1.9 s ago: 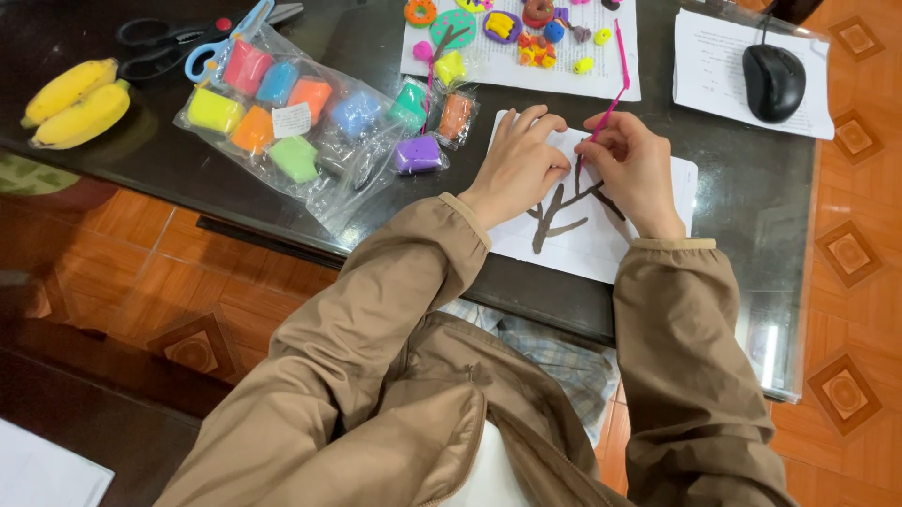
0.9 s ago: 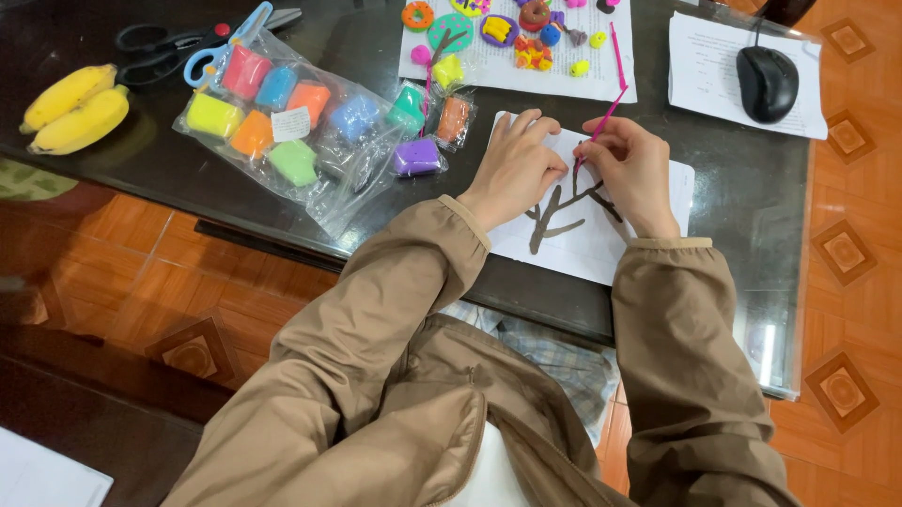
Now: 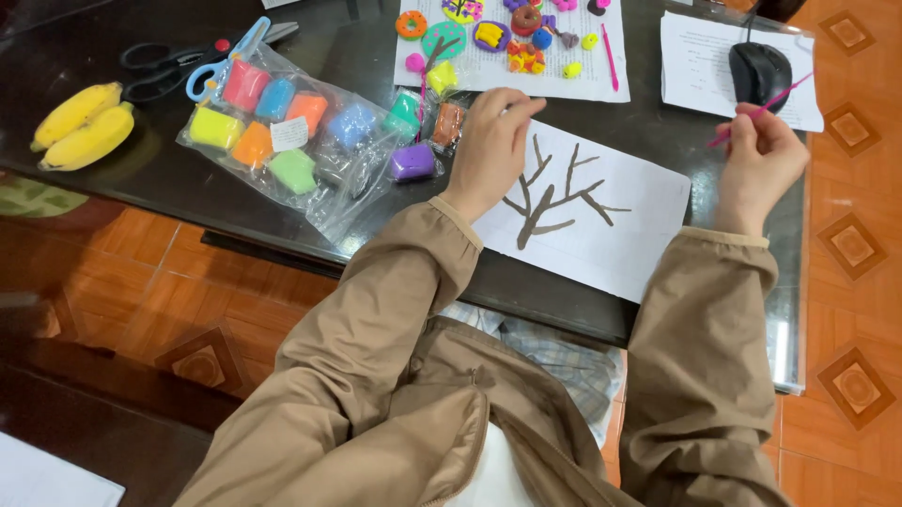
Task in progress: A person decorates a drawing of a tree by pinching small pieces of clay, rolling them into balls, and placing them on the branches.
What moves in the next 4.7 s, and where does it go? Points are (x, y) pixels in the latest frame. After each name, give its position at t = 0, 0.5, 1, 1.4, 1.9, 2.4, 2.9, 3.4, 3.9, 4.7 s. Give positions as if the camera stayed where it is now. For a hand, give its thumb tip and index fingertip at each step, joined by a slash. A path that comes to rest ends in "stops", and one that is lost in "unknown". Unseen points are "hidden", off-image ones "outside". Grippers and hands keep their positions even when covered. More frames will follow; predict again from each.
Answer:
pink plastic sculpting tool: (762, 108) (696, 142) stops
purple clay packet: (413, 162) (413, 162) (413, 162) (413, 162) (413, 162) (413, 162) (418, 185) (336, 149) (337, 139) (337, 139)
left hand: (523, 118)/(542, 103) (464, 182)/(486, 162) (477, 258)/(499, 255) (485, 266)/(506, 256) (490, 268)/(507, 258) (399, 234)/(420, 213) (338, 186)/(339, 174) (341, 178)/(338, 164) (354, 190)/(342, 168) (379, 190)/(371, 165)
right hand: (744, 118)/(733, 108) (715, 136)/(713, 139) (653, 229)/(643, 231) (531, 247)/(545, 223) (535, 259)/(539, 253) (464, 214)/(468, 212) (411, 199)/(422, 171) (362, 180)/(344, 178) (482, 138)/(442, 94) (421, 67)/(420, 51)

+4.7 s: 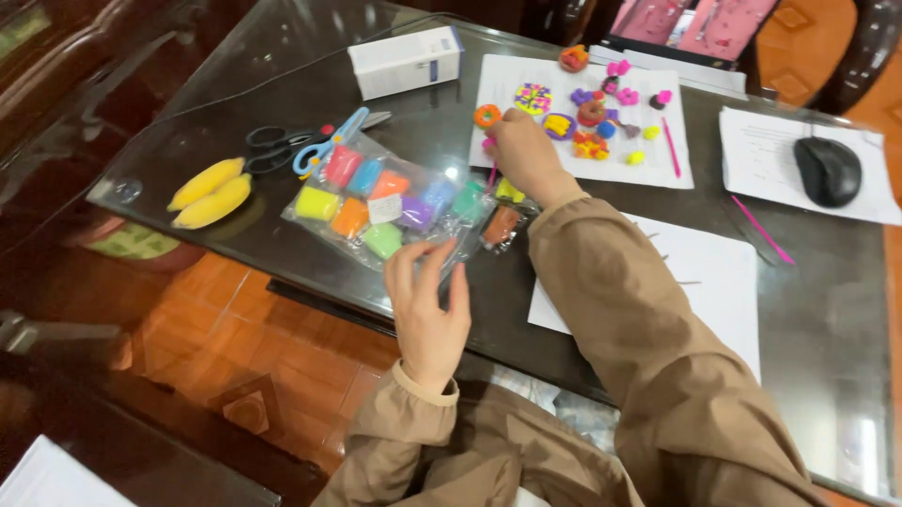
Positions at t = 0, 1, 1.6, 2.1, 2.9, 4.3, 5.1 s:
lump of bright pink clay: (490, 144) (626, 277) (626, 290) (639, 308) (650, 310) (645, 297) (655, 322)
left hand: (458, 263)/(454, 241) (635, 280)/(635, 258) (623, 276)/(624, 269) (633, 293)/(631, 296) (656, 310)/(662, 303) (629, 305)/(631, 288) (652, 321)/(649, 309)
right hand: (489, 150)/(489, 137) (635, 274)/(625, 274) (611, 313)/(645, 267) (617, 309)/(637, 286) (665, 303)/(646, 308) (650, 304)/(649, 294) (647, 317)/(652, 306)

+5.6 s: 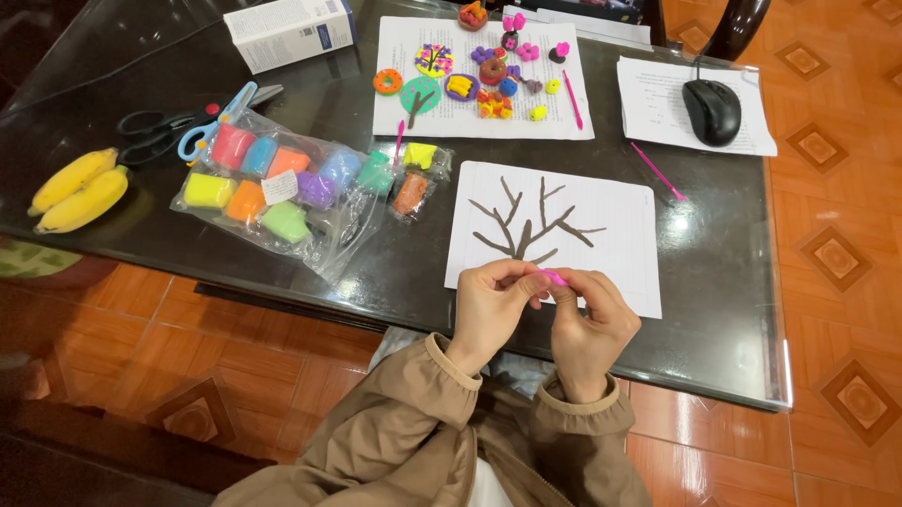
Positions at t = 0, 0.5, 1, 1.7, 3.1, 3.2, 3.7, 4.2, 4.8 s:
lump of bright pink clay: (552, 277) (554, 288) (555, 262) (550, 149) (559, 149) (555, 149) (564, 149) (564, 139) (545, 146)
left hand: (549, 271)/(547, 275) (552, 281)/(555, 278) (549, 265)/(551, 254) (556, 136)/(549, 152) (561, 148)/(563, 151) (554, 147)/(555, 149) (561, 138)/(557, 153) (559, 139)/(563, 135) (556, 148)/(557, 143)
right hand: (548, 269)/(549, 275) (575, 277)/(552, 277) (546, 266)/(557, 250) (545, 149)/(553, 156) (552, 156)/(554, 140) (547, 159)/(551, 144) (567, 144)/(563, 152) (576, 142)/(580, 116) (559, 147)/(557, 131)

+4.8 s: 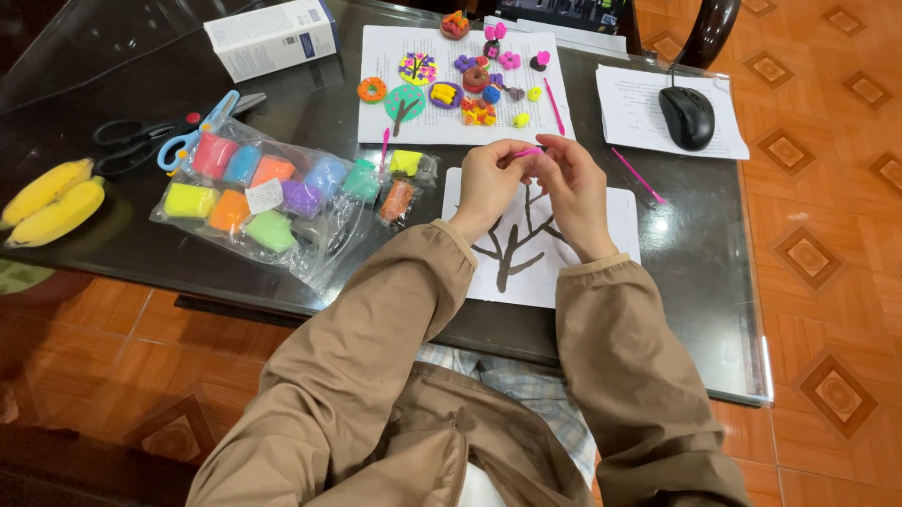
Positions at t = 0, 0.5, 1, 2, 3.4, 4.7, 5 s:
lump of bright pink clay: (527, 152) (532, 161) (549, 161) (536, 149) (530, 149) (527, 152) (533, 159)
right hand: (542, 153)/(539, 138) (520, 174)/(540, 191) (558, 152)/(555, 180) (557, 149)/(555, 128) (550, 156)/(537, 136) (552, 164)/(536, 139) (532, 165)/(534, 150)

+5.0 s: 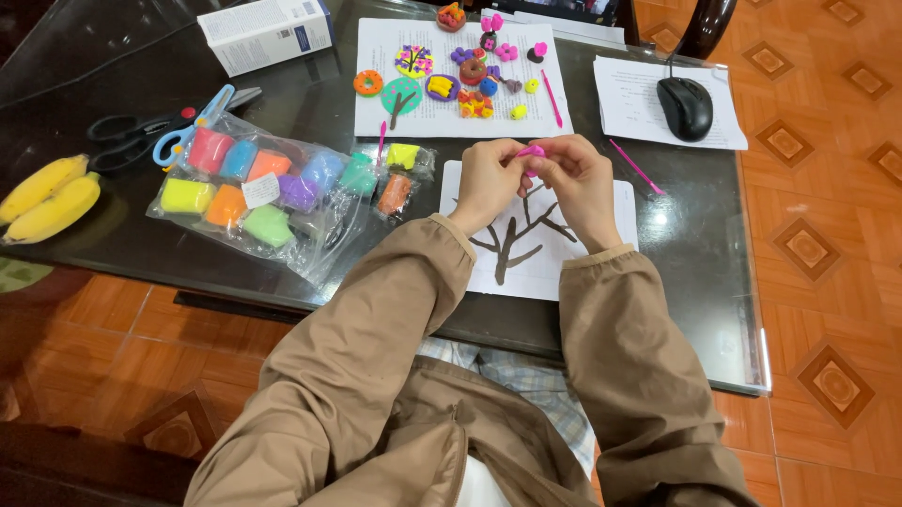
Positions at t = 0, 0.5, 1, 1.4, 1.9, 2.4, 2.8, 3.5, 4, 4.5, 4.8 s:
lump of bright pink clay: (531, 151) (552, 150) (540, 152) (548, 157) (536, 153) (535, 155) (547, 157) (562, 153) (566, 155) (552, 152) (547, 150)
left hand: (529, 153)/(540, 158) (564, 172)/(551, 132) (535, 143)/(534, 147) (560, 174)/(553, 153) (533, 147)/(530, 152) (549, 154)/(545, 160) (537, 154)/(537, 164) (549, 146)/(559, 168) (558, 162)/(559, 168) (543, 153)/(544, 160) (541, 144)/(544, 158)
right hand: (530, 157)/(533, 142) (562, 142)/(553, 141) (525, 163)/(534, 142) (558, 152)/(551, 150) (530, 163)/(535, 146) (546, 156)/(544, 167) (544, 158)/(549, 145) (544, 151)/(548, 143) (559, 147)/(555, 164) (584, 135)/(538, 152) (538, 155)/(531, 142)

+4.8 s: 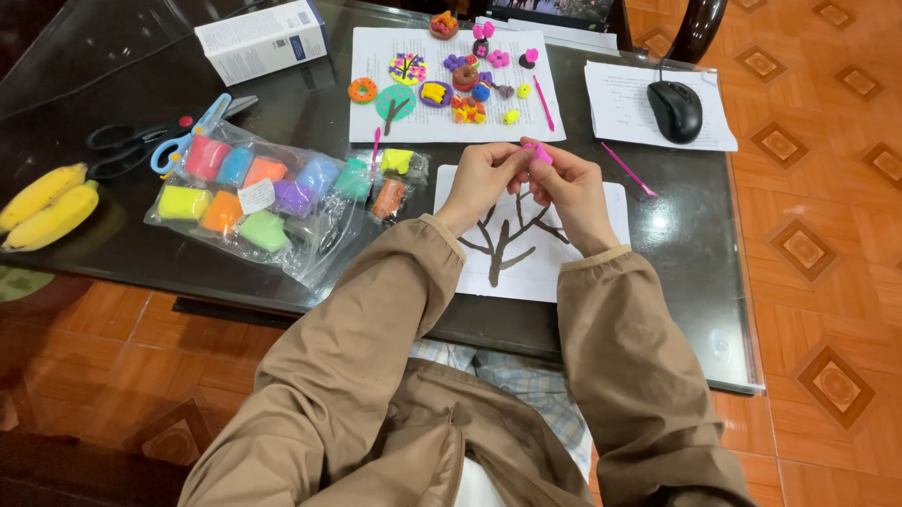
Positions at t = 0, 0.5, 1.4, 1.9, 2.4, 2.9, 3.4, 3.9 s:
lump of bright pink clay: (540, 152) (542, 172) (540, 168) (535, 165) (535, 148) (524, 156) (531, 160) (550, 163)
left hand: (534, 146)/(537, 160) (544, 162)/(542, 164) (533, 148)/(525, 174) (534, 142)/(529, 169) (526, 147)/(538, 145) (529, 157)/(536, 163) (530, 156)/(534, 180) (546, 162)/(543, 187)
right hand: (531, 157)/(524, 144) (541, 172)/(535, 173) (525, 165)/(526, 163) (552, 156)/(539, 140) (553, 147)/(549, 138) (527, 170)/(527, 139) (529, 160)/(531, 155) (566, 145)/(551, 159)

